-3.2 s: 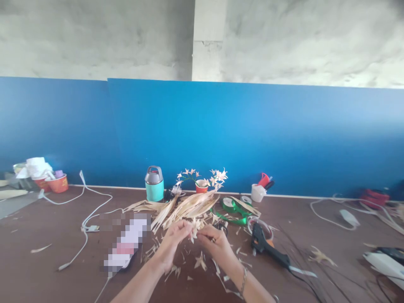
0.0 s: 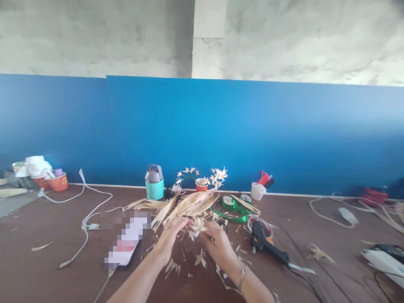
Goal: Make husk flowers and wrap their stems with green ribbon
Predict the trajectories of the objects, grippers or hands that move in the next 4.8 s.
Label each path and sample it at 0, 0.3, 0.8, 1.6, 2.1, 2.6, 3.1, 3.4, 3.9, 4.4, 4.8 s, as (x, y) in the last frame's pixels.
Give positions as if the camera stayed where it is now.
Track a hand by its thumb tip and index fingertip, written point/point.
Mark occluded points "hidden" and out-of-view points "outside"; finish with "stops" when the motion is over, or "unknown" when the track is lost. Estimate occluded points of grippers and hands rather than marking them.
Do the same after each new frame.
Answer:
small pale husk flower: hidden hidden (189, 229) (191, 225) (193, 229) (199, 227) (187, 220) (187, 219) (184, 218) stops
left hand: (188, 221)/(192, 227) (190, 237)/(194, 229) (182, 239)/(191, 231) (190, 223)/(189, 226) (194, 228)/(197, 227) (200, 232)/(199, 227) (190, 223)/(190, 227) (190, 222)/(191, 227) (188, 221)/(188, 226) stops
right hand: (201, 231)/(200, 242) (208, 227)/(207, 235) (209, 234)/(207, 240) (202, 234)/(198, 236) (196, 236)/(194, 235) (200, 227)/(200, 235) (216, 217)/(216, 225) (229, 220)/(223, 219) (219, 224)/(214, 216) (235, 222)/(226, 215) (226, 214)/(223, 217)

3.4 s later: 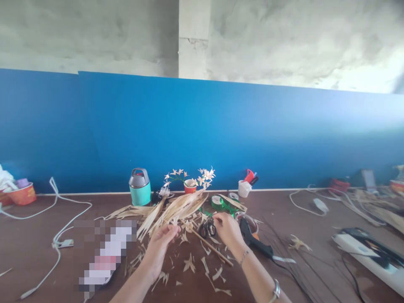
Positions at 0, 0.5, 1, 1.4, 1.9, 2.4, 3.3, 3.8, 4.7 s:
small pale husk flower: (175, 224) (172, 223) (171, 221) (170, 220) (170, 221) (176, 224) (159, 217) (161, 215) (168, 219)
left hand: (178, 227)/(179, 232) (176, 225)/(176, 230) (175, 224)/(175, 229) (175, 225)/(176, 230) (175, 224)/(174, 229) (183, 229)/(180, 236) (165, 218)/(163, 221) (166, 220)/(163, 223) unknown
right hand: (218, 220)/(212, 220) (208, 224)/(203, 217) (223, 221)/(215, 215) (215, 214)/(212, 217) (202, 221)/(199, 216) (192, 227)/(192, 223) (206, 241)/(201, 244) (202, 237)/(202, 241) (203, 243)/(203, 242)

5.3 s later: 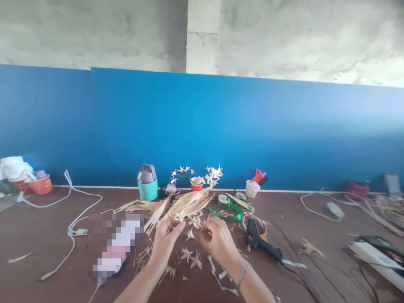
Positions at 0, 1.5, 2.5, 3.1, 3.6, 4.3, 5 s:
small pale husk flower: (180, 218) (182, 217) (186, 221) (184, 219) (182, 219) (189, 225) (186, 221)
left hand: (185, 222)/(182, 227) (184, 222)/(185, 226) (189, 227)/(189, 234) (188, 224)/(188, 233) (187, 222)/(186, 233) (191, 227)/(192, 235) (186, 226)/(187, 228)
right hand: (207, 234)/(203, 236) (197, 234)/(197, 239) (195, 230)/(195, 234) (209, 222)/(210, 230) (211, 224)/(207, 230) (198, 226)/(200, 233) (189, 237)/(190, 243)

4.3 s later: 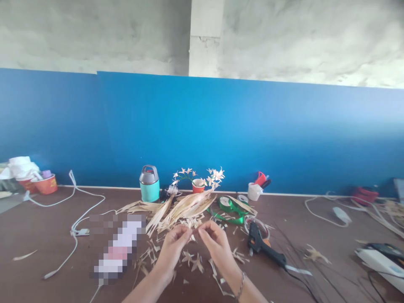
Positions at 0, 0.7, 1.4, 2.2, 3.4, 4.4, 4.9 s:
right hand: (199, 229)/(201, 236) (190, 239)/(191, 246) stops

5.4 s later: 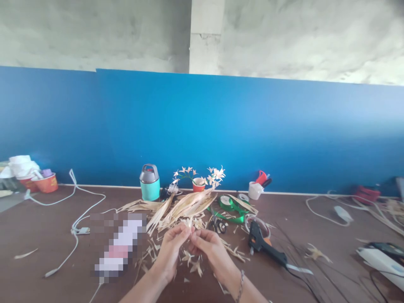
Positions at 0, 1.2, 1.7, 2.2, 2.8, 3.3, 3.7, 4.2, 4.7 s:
black hot glue gun: (264, 243) (264, 243) (264, 243) (264, 243) (259, 240) (252, 221) (211, 245) (209, 249) (209, 248)
small pale husk flower: (191, 225) (197, 225) (200, 224) (199, 226) (195, 231) (191, 228) (192, 231) stops
left hand: (191, 228)/(191, 237) (199, 234)/(200, 242) (197, 234)/(195, 234) (196, 235)/(195, 238) (193, 231)/(191, 235) (190, 230)/(189, 234) (189, 228)/(188, 234) (192, 231)/(190, 238) (191, 231)/(190, 238)
right hand: (191, 236)/(191, 244) (197, 233)/(200, 235) (196, 232)/(200, 235) (194, 233)/(198, 237) (274, 252)/(268, 240) (247, 225)/(248, 218) (209, 244)/(210, 251) (209, 250)/(206, 249) (209, 251)/(211, 257)

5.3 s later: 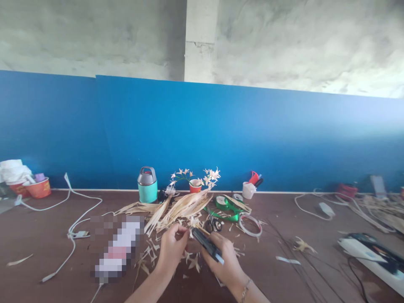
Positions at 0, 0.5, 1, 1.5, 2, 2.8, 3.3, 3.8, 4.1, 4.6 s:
black hot glue gun: (206, 244) (206, 244) (206, 244) (207, 243) (206, 244) (206, 244) (206, 244) (208, 242) (218, 233) (236, 235)
small pale husk flower: (191, 231) (191, 232) (191, 231) (192, 231) (191, 232) (191, 231) (192, 230) (194, 222) (198, 224) (188, 216)
left hand: (189, 230)/(187, 237) (189, 231)/(187, 238) (189, 231)/(188, 237) (190, 231)/(187, 237) (190, 231)/(187, 236) (190, 231)/(188, 235) (189, 230)/(187, 234) (191, 228)/(191, 232) (192, 231)/(192, 234) (184, 224)/(183, 227)
right hand: (206, 248)/(206, 251) (206, 249)/(208, 253) (206, 248)/(209, 253) (207, 248)/(210, 253) (206, 251)/(209, 255) (206, 250)/(208, 254) (206, 250)/(206, 252) (207, 246)/(207, 250) (206, 235)/(208, 241) (244, 249)/(238, 241)

